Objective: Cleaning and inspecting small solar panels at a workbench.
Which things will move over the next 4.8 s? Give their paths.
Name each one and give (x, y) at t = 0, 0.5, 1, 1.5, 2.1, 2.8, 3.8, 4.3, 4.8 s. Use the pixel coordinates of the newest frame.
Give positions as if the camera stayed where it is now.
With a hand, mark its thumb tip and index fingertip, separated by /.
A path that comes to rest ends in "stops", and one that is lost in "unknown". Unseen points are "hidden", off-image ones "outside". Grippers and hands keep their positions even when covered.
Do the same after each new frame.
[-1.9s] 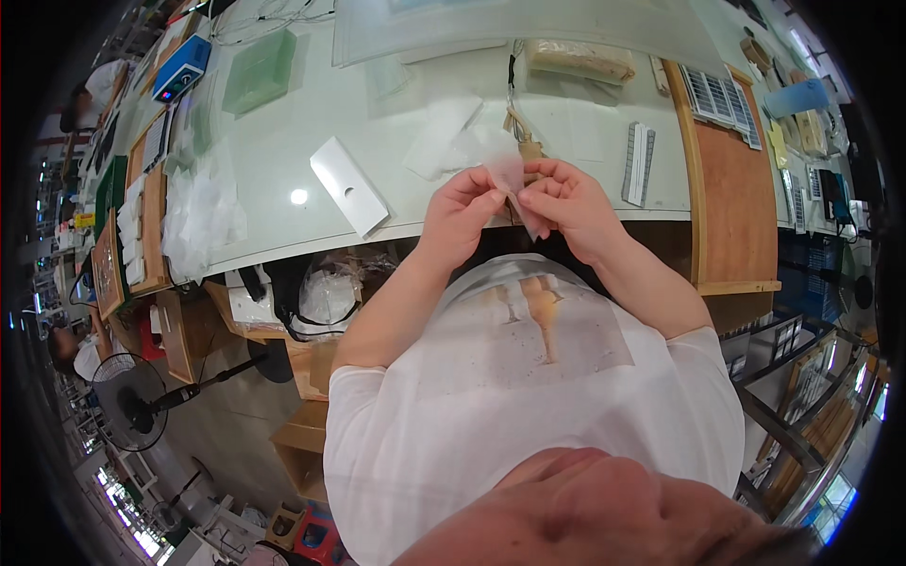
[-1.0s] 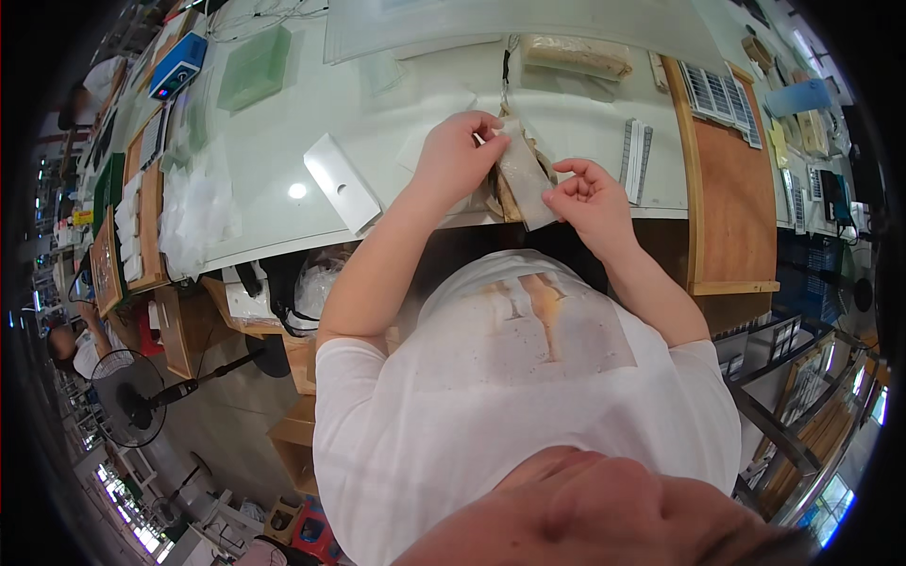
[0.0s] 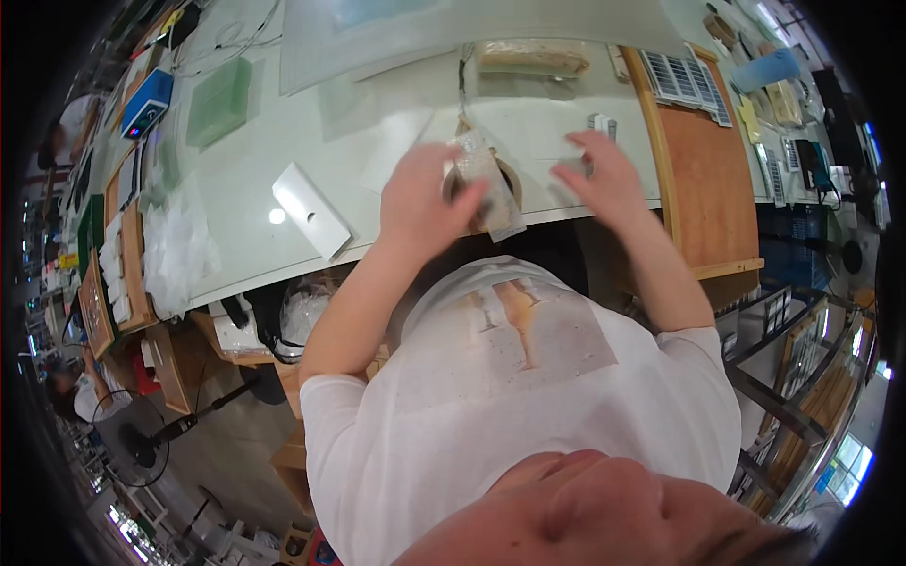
solar cell panel: (602, 130) (603, 155) (510, 190) (484, 188) stops
left hand: (478, 186)/(459, 153) (484, 246)/(488, 232) (479, 249)/(480, 241) (478, 250)/(481, 240) (479, 251)/(483, 242) (475, 253)/(481, 242) (473, 254)/(481, 244) (435, 257)/(433, 245) (345, 245)/(327, 228)
right hand: (559, 173)/(570, 140) (607, 141)/(617, 116) (511, 145)/(507, 132) (475, 141)/(475, 134) (504, 134)/(494, 126) (499, 137)/(490, 132) (499, 136)/(490, 132) (532, 145)/(523, 133) (522, 498)/(507, 481)

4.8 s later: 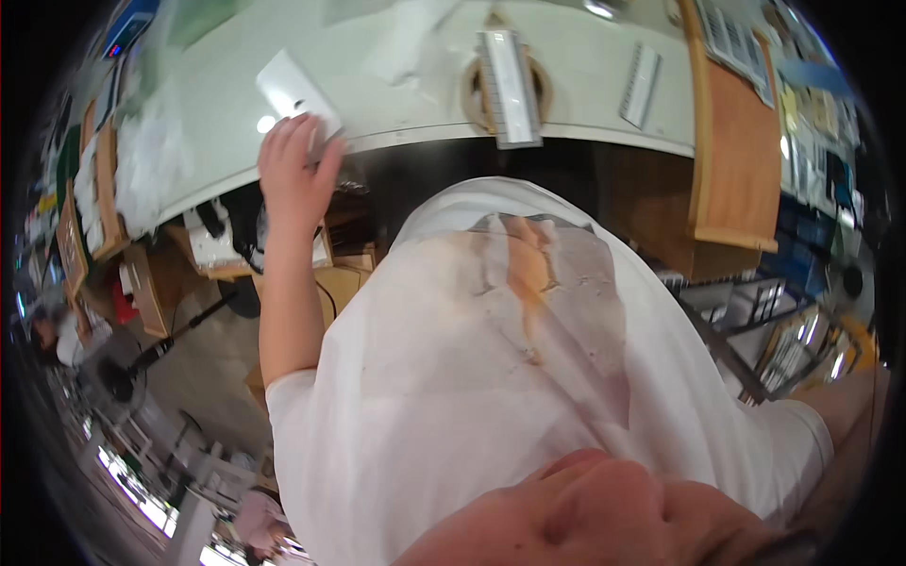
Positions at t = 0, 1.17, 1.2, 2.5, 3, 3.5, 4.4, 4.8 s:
white backing sheet with slot: (297, 96) (297, 96) (297, 96) (297, 96) (297, 96) (269, 110) (508, 59) (515, 81)
left hand: (336, 142)/(317, 122) (306, 161)/(299, 146) (313, 156)/(306, 141) (307, 149)/(302, 135) (310, 147)/(305, 131) (338, 148)/(319, 129) (461, 54)/(462, 49) (492, 82)/(477, 88)
right hand: (524, 447)/(508, 426) (546, 513)/(542, 492) (549, 514)/(546, 492) (618, 527)/(619, 494) (620, 538)/(620, 500) (770, 398)/(752, 364) (527, 103)/(512, 102) (536, 136)/(548, 106)

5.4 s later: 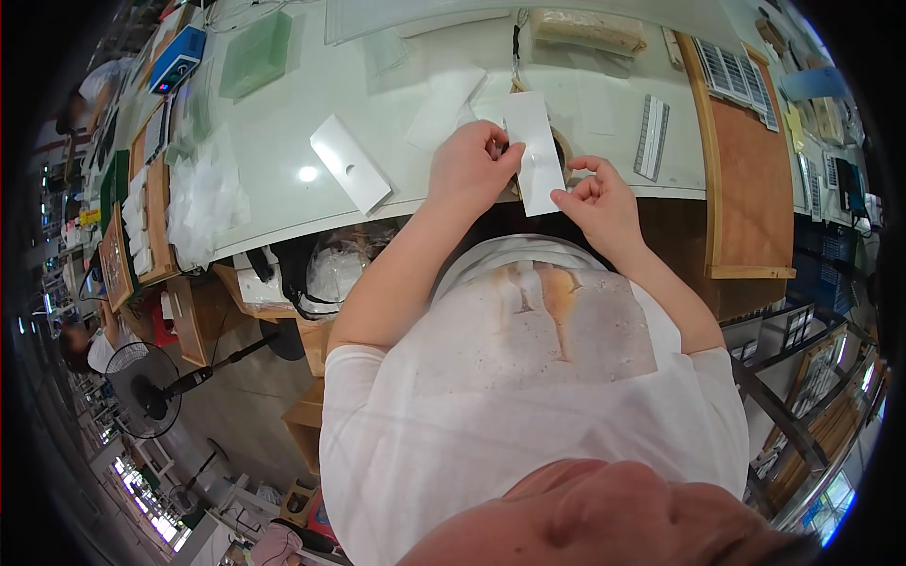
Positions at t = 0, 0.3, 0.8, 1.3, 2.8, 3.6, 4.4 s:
solar cell panel: hidden hidden (528, 173) (521, 174) (778, 99) (765, 97) (787, 113)
translucent film sheet: hidden hidden (442, 110) (442, 110) (441, 110) (418, 185) (432, 167)
left hand: (519, 152)/(505, 157) (512, 151)/(514, 135) (481, 165)/(472, 160) (463, 186)/(472, 186) (404, 131)/(409, 130) (386, 172)/(387, 169) (407, 152)/(405, 145)
right hand: (559, 197)/(570, 172) (560, 217)/(554, 196) (572, 170)/(581, 150) (584, 166)/(583, 153) (639, 93)/(647, 72) (769, 118)/(782, 139) (788, 130)/(790, 136)

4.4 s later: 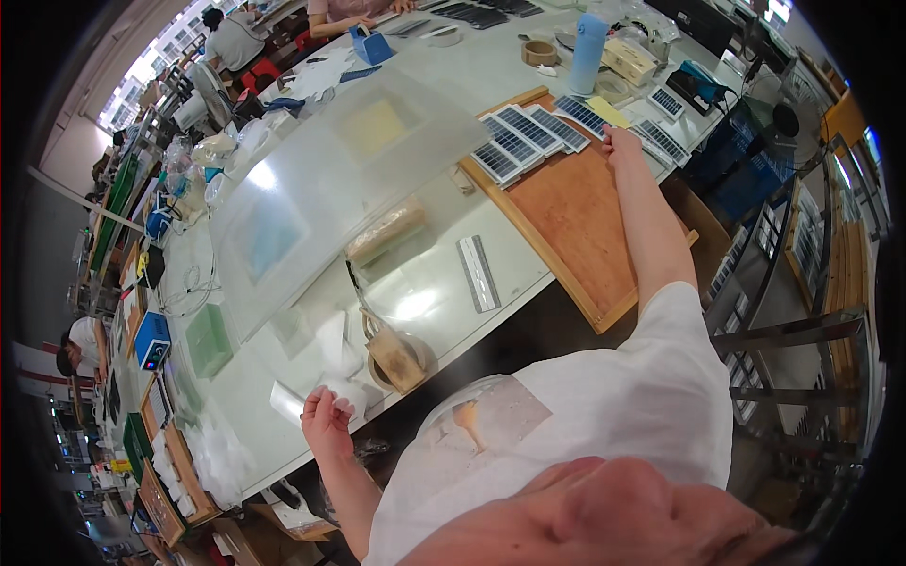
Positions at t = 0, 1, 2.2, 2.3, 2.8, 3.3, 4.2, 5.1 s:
solar cell panel: (582, 116) (549, 124) stops
translucent film sheet: (344, 398) (344, 413) (348, 403) (356, 400) (388, 365) (405, 354) (405, 356) (393, 363)
clear glass pane: hidden hidden (420, 332) (419, 363) hidden hidden hidden hidden
left hand: (325, 394)/(323, 389) (325, 412)/(325, 406) (338, 401)/(347, 395) (340, 398)/(350, 390) (363, 356)/(378, 350) (392, 353)/(387, 358) (394, 354)/(384, 353) (417, 404)/(408, 396)
right hand: (602, 124)/(608, 126) (586, 117)/(593, 116) (432, 317)/(427, 309) (436, 348)/(433, 338) (415, 367)/(406, 347) (432, 365)/(434, 348) (437, 361)/(436, 343) (469, 234)/(469, 223)

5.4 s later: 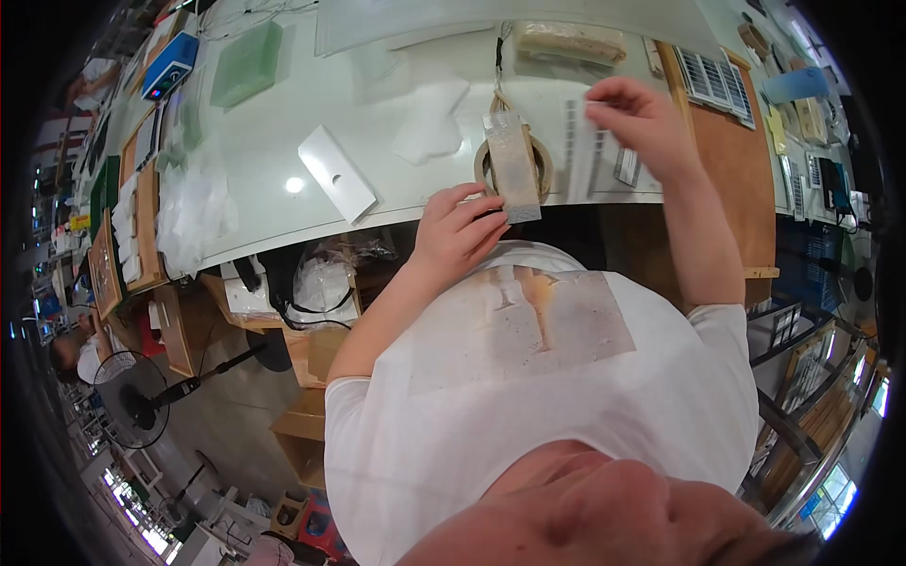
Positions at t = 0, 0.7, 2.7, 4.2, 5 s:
solar cell panel: (585, 149) (511, 167) (515, 168) hidden (502, 182)
white backing sheet with slot: (337, 174) (337, 174) (336, 168) (514, 165) hidden
left hand: (500, 228)/(503, 216) (502, 227)/(505, 215) (365, 212)/(351, 198) (503, 168)/(486, 173) (462, 177)/(450, 168)
right hand: (591, 110)/(587, 100) (508, 119)/(507, 114) (551, 113)/(541, 107) (538, 213)/(543, 184) (548, 184)/(557, 161)

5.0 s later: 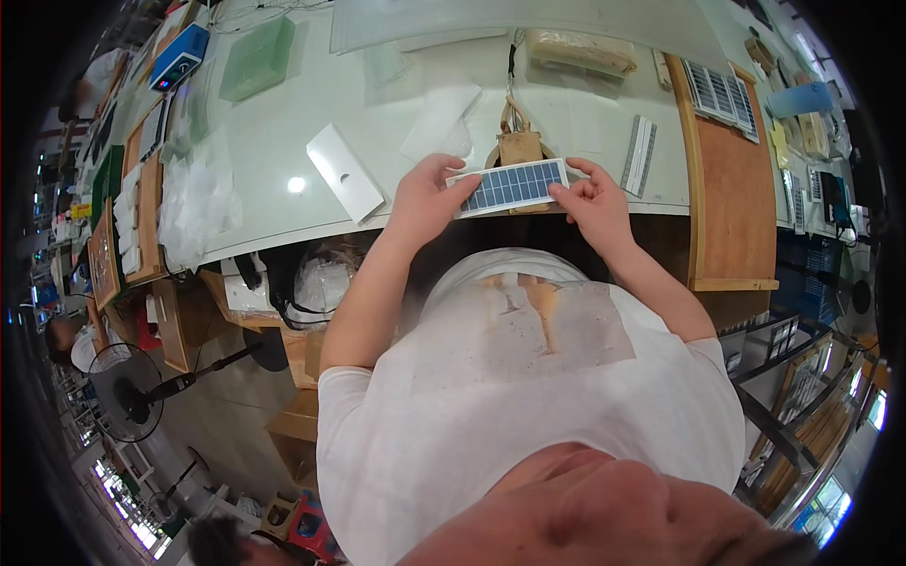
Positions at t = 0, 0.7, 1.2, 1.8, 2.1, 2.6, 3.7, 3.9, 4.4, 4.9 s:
solar cell panel: (510, 187) (510, 186) (509, 187) (510, 189) (514, 192) hidden (756, 142) (757, 139) (742, 110) (751, 108)
left hand: (470, 180)/(458, 171) (454, 191)/(459, 192) (452, 195)/(458, 196) (456, 199)/(461, 198) (458, 202)/(463, 199) (481, 203)/(487, 194) (531, 199)/(537, 193) (524, 201)/(529, 195) (515, 210)/(521, 202) (492, 222)/(499, 215)
right hand: (556, 190)/(564, 168) (569, 182)/(570, 164) (568, 181)/(569, 164) (570, 183)/(570, 167) (573, 187)/(572, 170) (608, 206)/(608, 194) (763, 172)/(766, 174) (763, 168)/(766, 170) (749, 132)/(748, 138) (697, 111)/(701, 103)

